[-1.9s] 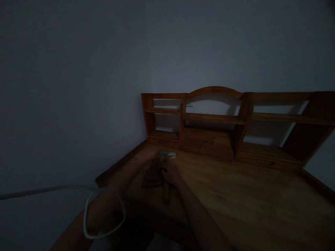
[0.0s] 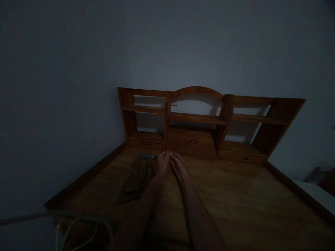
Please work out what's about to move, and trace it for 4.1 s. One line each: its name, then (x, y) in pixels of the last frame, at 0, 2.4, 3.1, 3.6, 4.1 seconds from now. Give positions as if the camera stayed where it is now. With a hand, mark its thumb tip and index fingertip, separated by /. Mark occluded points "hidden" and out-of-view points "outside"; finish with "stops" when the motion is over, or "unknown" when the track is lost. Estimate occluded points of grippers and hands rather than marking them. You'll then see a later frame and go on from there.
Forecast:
left hand: (169, 151)/(171, 155) (161, 149)/(166, 159) (167, 153)/(168, 159) (171, 151)/(171, 158) (174, 152)/(174, 158)

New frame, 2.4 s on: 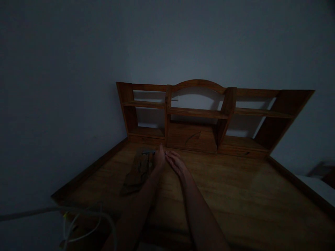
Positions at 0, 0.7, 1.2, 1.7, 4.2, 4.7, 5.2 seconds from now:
small metal nails: (166, 153) (169, 149) (172, 146) (174, 147) hidden hidden (167, 159)
left hand: (162, 145)/(167, 153) (168, 148)/(169, 154) (171, 146)/(172, 152) (174, 147)/(175, 153) (163, 156)/(163, 160) (163, 156)/(160, 155) (161, 152)/(159, 153)

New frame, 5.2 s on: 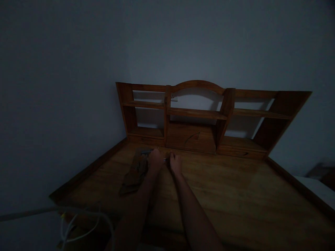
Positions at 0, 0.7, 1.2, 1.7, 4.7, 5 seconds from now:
right hand: (170, 152)/(169, 157) (165, 154)/(166, 157) (162, 157)/(165, 160) (164, 155)/(166, 158) (170, 155)/(171, 158) (170, 155)/(172, 158)

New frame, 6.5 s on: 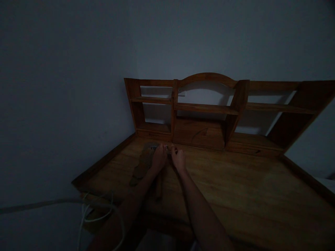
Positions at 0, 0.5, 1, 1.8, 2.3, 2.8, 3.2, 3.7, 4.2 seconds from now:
left hand: (165, 147)/(166, 150) (166, 148)/(168, 151) (168, 150)/(169, 151) (172, 157)/(170, 151) (169, 158)/(171, 153) (168, 158)/(170, 155) stops

